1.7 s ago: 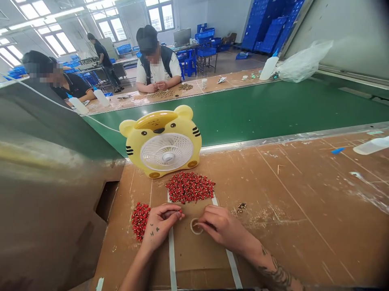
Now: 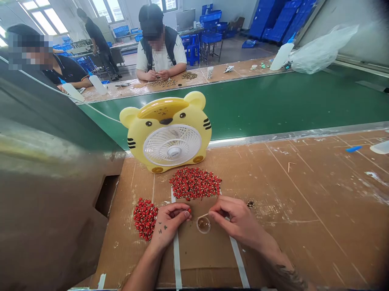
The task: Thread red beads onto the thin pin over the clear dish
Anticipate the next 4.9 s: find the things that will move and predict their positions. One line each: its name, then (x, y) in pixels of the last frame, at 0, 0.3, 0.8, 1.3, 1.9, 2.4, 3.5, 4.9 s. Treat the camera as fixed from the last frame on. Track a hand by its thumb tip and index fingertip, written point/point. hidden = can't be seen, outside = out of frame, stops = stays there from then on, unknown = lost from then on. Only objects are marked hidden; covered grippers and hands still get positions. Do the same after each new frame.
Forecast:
thin wooden pick: (204, 216) (205, 225) stops
small metal bead cap: hidden hidden hidden (214, 207) (188, 208) (187, 209) hidden hidden
left hand: (190, 212)/(190, 210) (189, 211)/(189, 208) (189, 212)/(189, 208) (188, 211)/(187, 208) (188, 213)/(185, 210) (185, 212)/(185, 211) (154, 205)/(159, 201) (181, 217)/(187, 219)
right hand: (209, 212)/(213, 220) (233, 208)/(228, 208) (250, 209)/(249, 217) (216, 209)/(212, 210) (189, 210)/(188, 211) (189, 211)/(186, 213) (192, 183)/(190, 185) (205, 227)/(207, 232)

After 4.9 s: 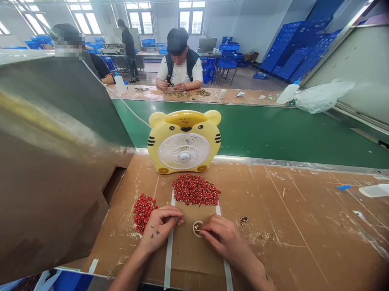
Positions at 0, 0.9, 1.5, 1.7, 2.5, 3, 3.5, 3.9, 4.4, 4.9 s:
thin wooden pick: (200, 230) (200, 231) (200, 219) (197, 216) (200, 231) stops
small metal bead cap: hidden hidden hidden hidden hidden hidden (197, 220) (188, 214) hidden hidden
left hand: (181, 217)/(185, 219) (188, 219)/(189, 216) stops
right hand: (202, 230)/(202, 236) (201, 225)/(203, 233) (209, 214)/(210, 223) (203, 212)/(204, 220) (226, 217)/(226, 222) (244, 225)/(240, 230) (202, 221)/(197, 225) (194, 215)/(187, 212) (193, 215)/(184, 209) (192, 216)/(180, 208)

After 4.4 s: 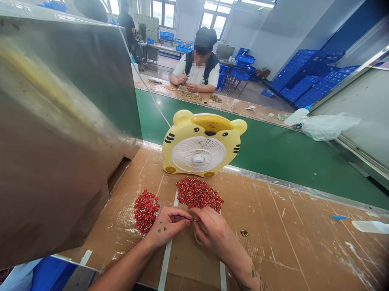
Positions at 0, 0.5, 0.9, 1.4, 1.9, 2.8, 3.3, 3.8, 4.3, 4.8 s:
left hand: (192, 223)/(195, 221) (191, 223)/(194, 220) (191, 224)/(194, 221) (190, 221)/(190, 217) (188, 217)/(188, 217) (160, 199)/(164, 201) (157, 205)/(160, 212) (165, 209)/(171, 212) (193, 218)/(193, 215) (193, 221)/(192, 218)
right hand: (199, 221)/(190, 213) (197, 222)/(186, 211) (195, 223)/(187, 209) (196, 221)/(190, 214) (191, 217)/(189, 219) (217, 248)/(213, 243) (210, 242)/(204, 246) (208, 236)/(203, 240) (208, 233)/(205, 239) (210, 237)/(207, 242)

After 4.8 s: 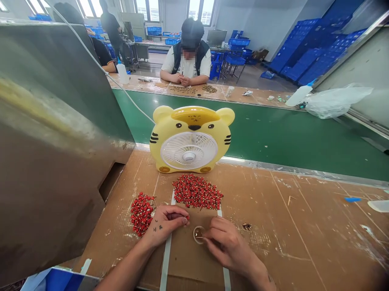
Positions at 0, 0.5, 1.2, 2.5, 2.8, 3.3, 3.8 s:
thin wooden pick: (201, 238) (199, 220) (205, 231) (201, 235) stops
small metal bead cap: hidden hidden hidden hidden (239, 221) (247, 224) (198, 226)
right hand: (207, 235)/(205, 241) (208, 219)/(205, 225) (211, 228)/(213, 237) (249, 227)/(245, 230) (245, 226)/(239, 225) (248, 223)/(249, 227) (197, 227)/(199, 229)

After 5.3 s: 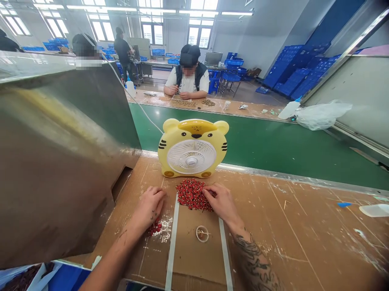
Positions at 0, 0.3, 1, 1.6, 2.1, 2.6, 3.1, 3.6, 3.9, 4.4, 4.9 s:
thin wooden pick: (203, 233) (203, 233) (205, 234) (204, 231) (204, 232) (203, 221) (201, 219) (204, 234) (204, 234) (204, 234) hidden
small metal bead cap: hidden hidden hidden hidden hidden hidden hidden hidden hidden (231, 222) (197, 220)
right hand: (204, 190)/(202, 193) (212, 195)/(209, 197) (208, 235)/(206, 239) (206, 230)/(204, 234) (207, 232)/(207, 238) (212, 220)/(212, 228) (210, 217)/(212, 227) (238, 218)/(236, 222) (241, 223)/(235, 224) (234, 223)/(233, 228) (202, 221)/(200, 226)

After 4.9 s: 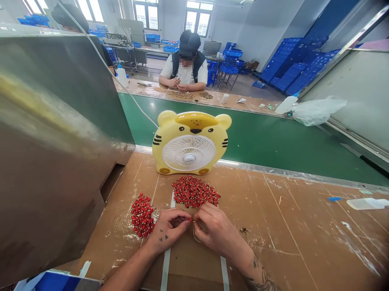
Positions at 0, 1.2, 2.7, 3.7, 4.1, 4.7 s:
thin wooden pick: hidden hidden (200, 232) (200, 233) (199, 231) (202, 220)
left hand: (189, 222)/(192, 221) (188, 219)/(192, 220) (151, 210)/(154, 215) (195, 221)/(192, 218) stops
right hand: (199, 220)/(197, 225) (194, 219)/(189, 224) (204, 228)/(203, 236) (203, 233)/(201, 237) (205, 230)/(202, 235) (213, 218)/(211, 225)

